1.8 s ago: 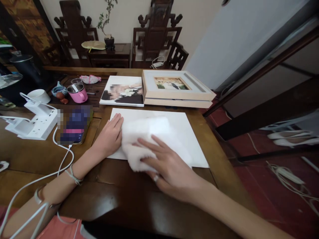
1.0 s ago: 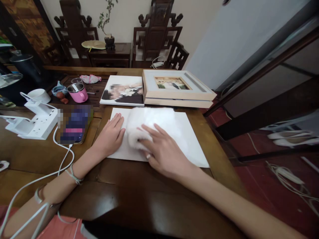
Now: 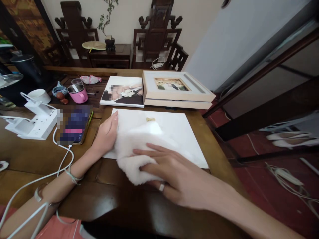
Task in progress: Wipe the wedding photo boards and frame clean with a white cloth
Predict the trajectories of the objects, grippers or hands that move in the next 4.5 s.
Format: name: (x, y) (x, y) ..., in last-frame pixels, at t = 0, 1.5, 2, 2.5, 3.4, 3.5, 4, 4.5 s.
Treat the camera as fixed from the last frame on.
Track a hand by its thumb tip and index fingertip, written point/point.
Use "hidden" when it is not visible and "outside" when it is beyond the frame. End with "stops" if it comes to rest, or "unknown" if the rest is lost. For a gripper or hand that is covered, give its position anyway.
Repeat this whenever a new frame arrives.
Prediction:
white fluffy cloth: (145, 150) (178, 145) (170, 130) (171, 138) (168, 123) (167, 122) (159, 155) (152, 118)
dark bride photo board with white back and stand: (157, 137) (151, 141) (149, 141) (147, 141) (151, 138) (151, 138) (156, 136) (154, 135)
left hand: (117, 118)/(120, 113) (119, 133)/(121, 123) unknown
right hand: (153, 176)/(139, 178) (180, 155)/(190, 162) (164, 143)/(168, 150) (172, 140)/(177, 147) unknown

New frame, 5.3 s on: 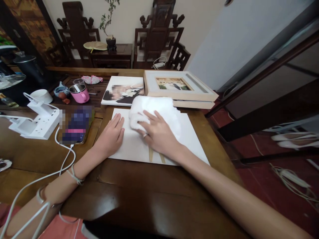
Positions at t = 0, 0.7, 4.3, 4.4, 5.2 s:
white fluffy cloth: (155, 116) (157, 120) hidden (193, 140) (191, 135)
left hand: (123, 129)/(125, 119) (124, 130)/(126, 120) (130, 133)/(131, 123) (131, 132)/(132, 123) (127, 133)/(128, 123)
right hand: (142, 131)/(135, 126) (150, 134)/(142, 132) unknown

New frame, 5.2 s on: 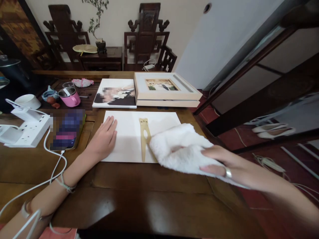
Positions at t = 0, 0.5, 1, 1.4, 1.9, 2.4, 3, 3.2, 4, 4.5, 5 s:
white fluffy cloth: (180, 128) (179, 125) (174, 131) (174, 135) (166, 121) (173, 147) (168, 122) (170, 141) (168, 137) (165, 130) (169, 140)

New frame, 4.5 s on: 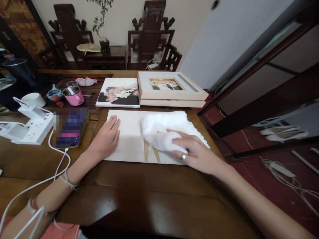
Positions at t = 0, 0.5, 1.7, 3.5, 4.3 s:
white fluffy cloth: (170, 131) (174, 141) (170, 149) (152, 143) (188, 141)
left hand: (119, 131)/(121, 121) (120, 131)/(121, 120) (118, 131)/(120, 120) (115, 127)/(116, 118) (116, 130)/(114, 118)
right hand: (167, 149)/(172, 156) (173, 165)/(170, 172) (178, 173)/(179, 185) (162, 164)/(174, 171) (190, 148)/(204, 158)

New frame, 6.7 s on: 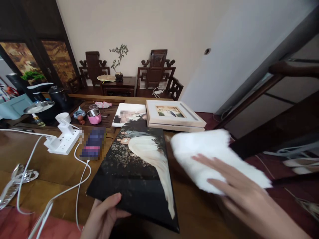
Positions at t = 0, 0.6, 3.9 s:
white fluffy cloth: (212, 159) (200, 186) (200, 186)
white photo board with couple close-up: (130, 114) (129, 115) (163, 106)
wooden frame with golden-toned wedding photo: (172, 112) (172, 112) (184, 109)
left hand: (121, 193)/(116, 173) (122, 199)/(114, 181) (174, 115)/(171, 113)
right hand: (217, 189)/(210, 190) (139, 127)/(138, 121) unknown

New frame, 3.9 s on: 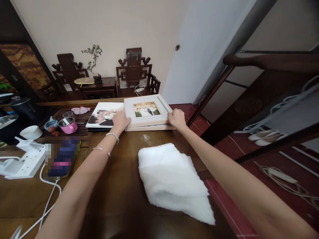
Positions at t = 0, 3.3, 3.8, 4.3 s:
white fluffy cloth: (172, 181) (166, 181) (173, 165) (198, 155)
wooden frame with golden-toned wedding photo: (147, 110) hidden hidden (114, 184)

